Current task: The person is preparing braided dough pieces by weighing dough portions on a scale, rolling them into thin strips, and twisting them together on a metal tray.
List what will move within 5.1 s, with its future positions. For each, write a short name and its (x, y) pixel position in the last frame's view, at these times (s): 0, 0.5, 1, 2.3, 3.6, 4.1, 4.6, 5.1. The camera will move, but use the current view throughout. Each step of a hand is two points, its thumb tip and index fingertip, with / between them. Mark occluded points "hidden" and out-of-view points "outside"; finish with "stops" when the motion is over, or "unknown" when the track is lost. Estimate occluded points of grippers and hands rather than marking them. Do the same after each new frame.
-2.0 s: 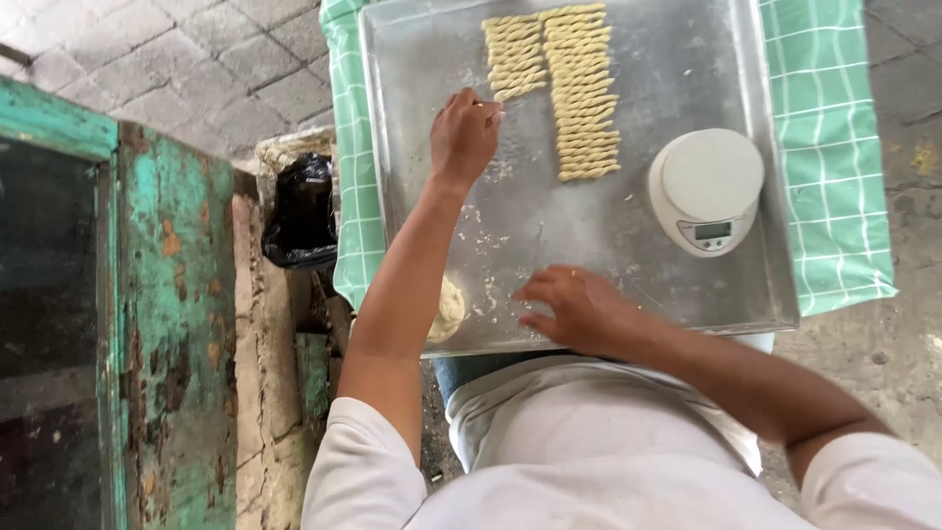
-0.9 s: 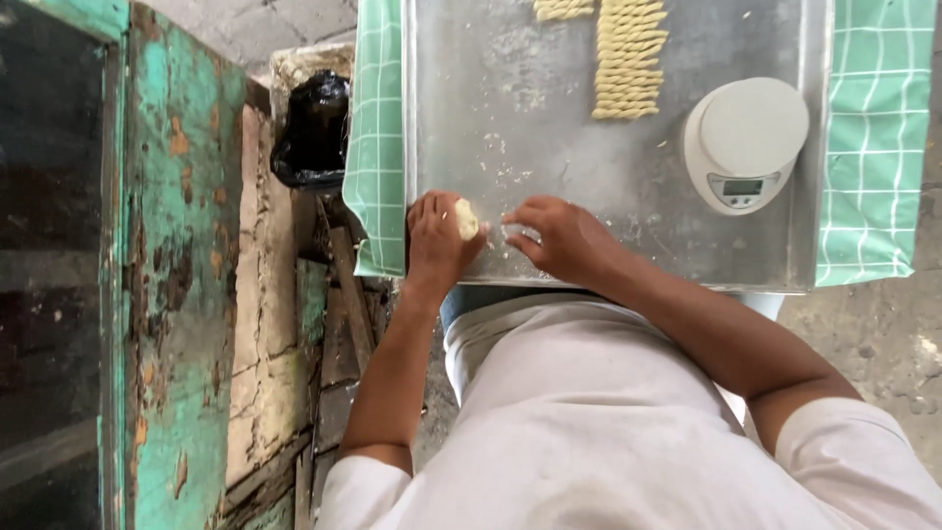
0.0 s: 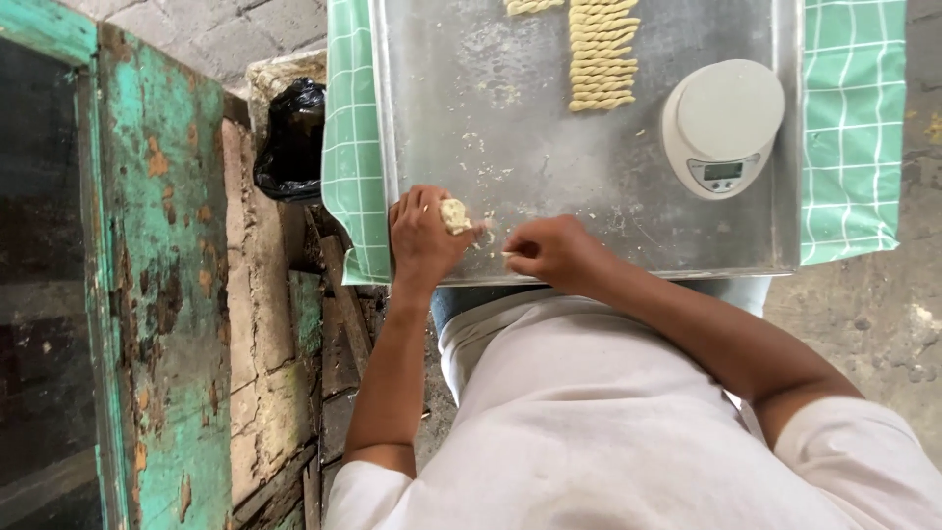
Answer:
small piece of pale dough: hidden (562, 230) (563, 228) (737, 109) (737, 109) (733, 114) (586, 231) (577, 234)
left hand: (485, 228)/(444, 203) (564, 251)/(556, 214) (565, 234)/(558, 224) (441, 219)/(440, 209) (449, 224)/(446, 210) (454, 219)/(438, 199) (587, 235)/(589, 218) (582, 229)/(582, 222)
right hand: (511, 262)/(509, 255) (575, 235)/(579, 222) (568, 239)/(568, 214) (759, 105)/(773, 85) (797, 134)/(807, 121) (734, 119)/(747, 106) (577, 228)/(583, 204) (581, 222)/(561, 236)

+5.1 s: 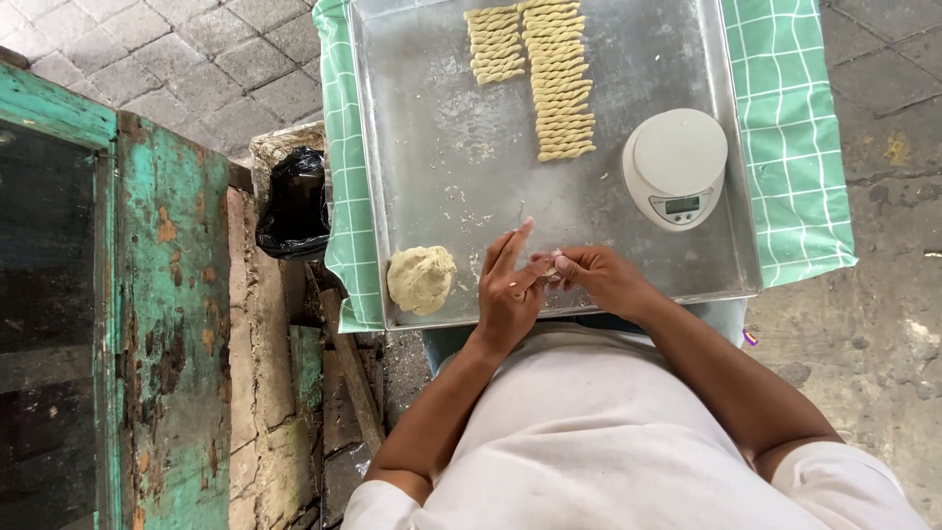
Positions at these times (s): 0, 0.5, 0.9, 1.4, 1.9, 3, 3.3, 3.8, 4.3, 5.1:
right hand: (555, 258)/(539, 271) (561, 249)/(556, 270) (555, 245)/(545, 273) (553, 250)/(552, 271) (547, 259)/(547, 279) (551, 255)/(550, 275) (563, 247)/(561, 274) (551, 258)/(546, 278) stops

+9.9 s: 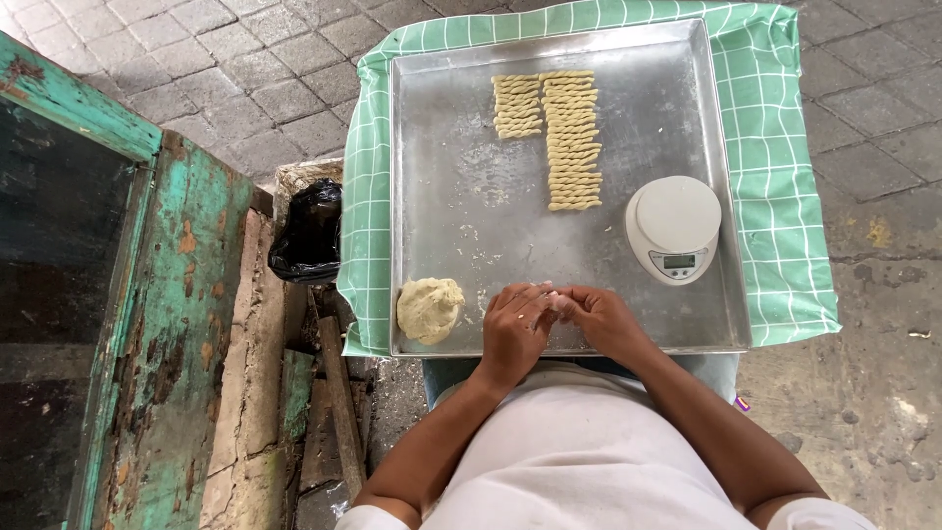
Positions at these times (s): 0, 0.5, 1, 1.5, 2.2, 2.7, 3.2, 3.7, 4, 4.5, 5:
left hand: (561, 306)/(557, 295) (358, 301)/(367, 276) unknown
right hand: (558, 293)/(548, 303) (554, 302)/(548, 303) (553, 301)/(546, 301) (559, 302)/(546, 298) (558, 298)/(550, 308) (561, 294)/(559, 301) (556, 299)/(552, 316) (560, 290)/(553, 322) (548, 303)/(546, 317) (561, 295)/(550, 304) (559, 296)/(555, 319)

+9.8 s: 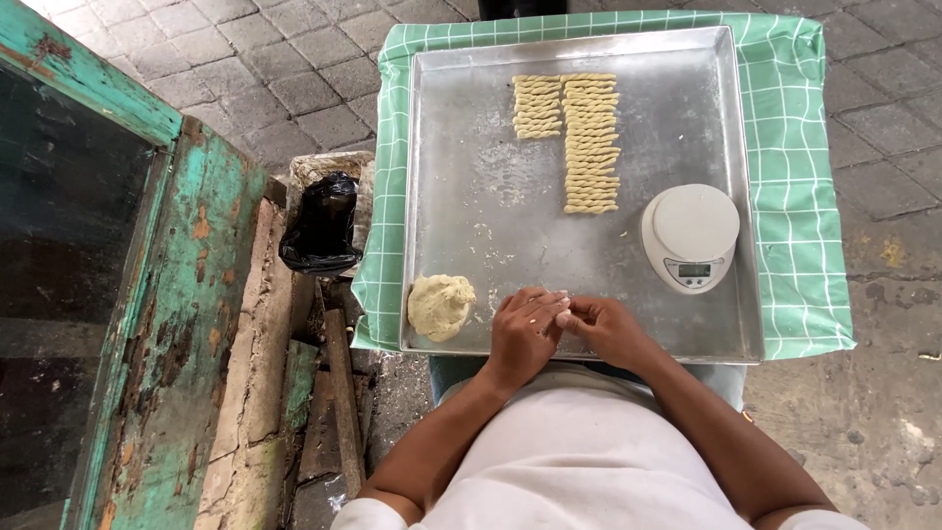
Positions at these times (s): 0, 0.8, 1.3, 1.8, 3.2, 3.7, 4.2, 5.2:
left hand: (570, 311)/(569, 304) (476, 264)/(465, 245) (481, 265)/(471, 243) (485, 267)/(474, 247) (484, 274)/(476, 255) (482, 264)/(476, 266) stops
right hand: (558, 309)/(550, 316) (510, 277)/(522, 230) (485, 245)/(491, 201) (474, 231)/(490, 181) (491, 245)/(494, 204) (506, 265)/(504, 230) (487, 226)/(487, 190) (500, 280)/(499, 242)

